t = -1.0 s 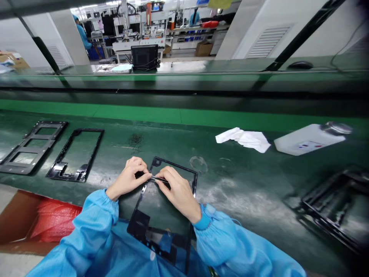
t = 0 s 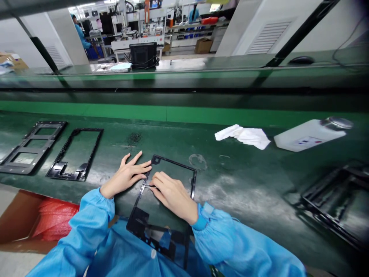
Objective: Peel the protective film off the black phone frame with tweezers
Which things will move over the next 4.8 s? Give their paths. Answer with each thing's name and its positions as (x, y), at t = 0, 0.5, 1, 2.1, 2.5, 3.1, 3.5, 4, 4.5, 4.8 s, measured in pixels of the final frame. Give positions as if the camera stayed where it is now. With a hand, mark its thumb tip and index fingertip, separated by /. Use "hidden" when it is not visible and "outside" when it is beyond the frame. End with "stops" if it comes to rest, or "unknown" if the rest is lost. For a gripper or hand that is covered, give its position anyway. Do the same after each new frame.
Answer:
black phone frame: (163, 209) (163, 208) (165, 210) (172, 189) (173, 188) stops
tweezers: (152, 186) (150, 186) (147, 195) (161, 175) (161, 185) stops
left hand: (145, 175)/(153, 167) (145, 175)/(153, 167) (147, 177)/(153, 168) (144, 163)/(141, 169) (146, 167)/(149, 153) (152, 173)/(155, 155) stops
right hand: (153, 187)/(153, 187) (152, 185)/(153, 190) (150, 192)/(150, 195) (161, 175)/(159, 174) (159, 185)/(157, 183) (159, 186)/(159, 190) stops

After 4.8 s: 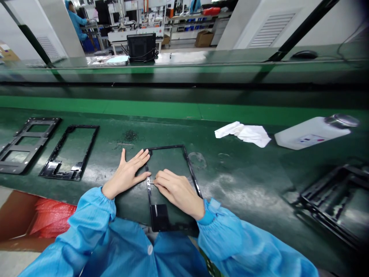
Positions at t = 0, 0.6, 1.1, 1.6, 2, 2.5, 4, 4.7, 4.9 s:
tweezers: (156, 185) (155, 184) (157, 185) (157, 186) (160, 187) (158, 185) (160, 177) (160, 177) (162, 187)
right hand: (158, 183)/(158, 187) (158, 183)/(157, 187) (157, 182)/(158, 187) (156, 183)/(158, 187) (160, 187)/(158, 188) (157, 184)/(157, 186) (161, 176)/(160, 178) (161, 178)/(159, 177) (161, 187)/(159, 187)

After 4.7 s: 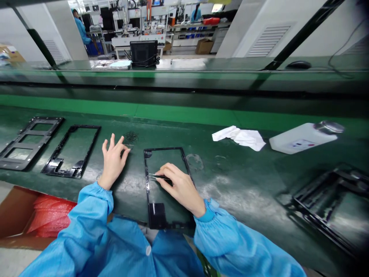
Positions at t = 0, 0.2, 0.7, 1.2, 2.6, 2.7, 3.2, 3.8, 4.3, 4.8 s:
tweezers: (159, 177) (160, 186) (160, 189) (157, 189) (158, 201) (162, 191) (160, 189) (158, 189) (161, 193) (161, 188)
left hand: (128, 149)/(129, 149) (127, 152)/(132, 142) (150, 171)/(153, 155) (150, 171)/(154, 156) (152, 171)/(158, 157) stops
right hand: (160, 177)/(157, 177) (159, 186)/(158, 186) (158, 189)/(157, 189) (158, 187)/(158, 190) (156, 198)/(160, 202) (157, 193)/(159, 197) (159, 188)/(159, 190) (158, 188)/(159, 192) (157, 192)/(160, 197) (159, 188)/(160, 190)

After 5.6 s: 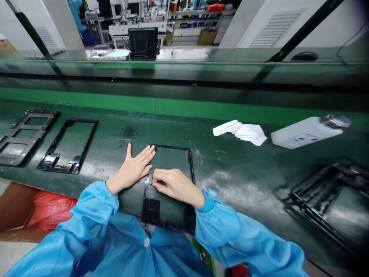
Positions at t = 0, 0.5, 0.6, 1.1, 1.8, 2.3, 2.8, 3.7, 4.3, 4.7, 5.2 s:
tweezers: (158, 183) (159, 183) (158, 182) (161, 172) (160, 172) (160, 183) (156, 184) stops
right hand: (157, 182)/(158, 186) (156, 184)/(158, 187) (156, 183)/(157, 185) (157, 173)/(157, 174) (158, 173)/(158, 172) (156, 184)/(156, 184) stops

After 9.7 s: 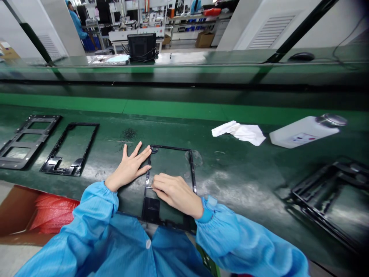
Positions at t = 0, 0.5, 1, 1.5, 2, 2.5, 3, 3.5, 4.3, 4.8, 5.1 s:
black phone frame: (170, 186) (169, 186) (169, 185) (169, 186) (169, 186) (170, 186) (170, 186) (170, 186) (168, 179) stops
tweezers: (155, 188) (156, 187) (155, 187) (156, 186) (156, 188) (157, 188) (156, 189) (157, 192) (164, 172) (165, 171) (159, 182)
right hand: (155, 187)/(157, 192) (154, 186)/(156, 191) (154, 187)/(157, 192) (155, 185)/(157, 190) (154, 186)/(157, 191) (155, 188)/(156, 190) (154, 187)/(157, 192) (154, 190)/(157, 195) (160, 173)/(161, 176) (161, 171)/(160, 171) (156, 182)/(156, 182)

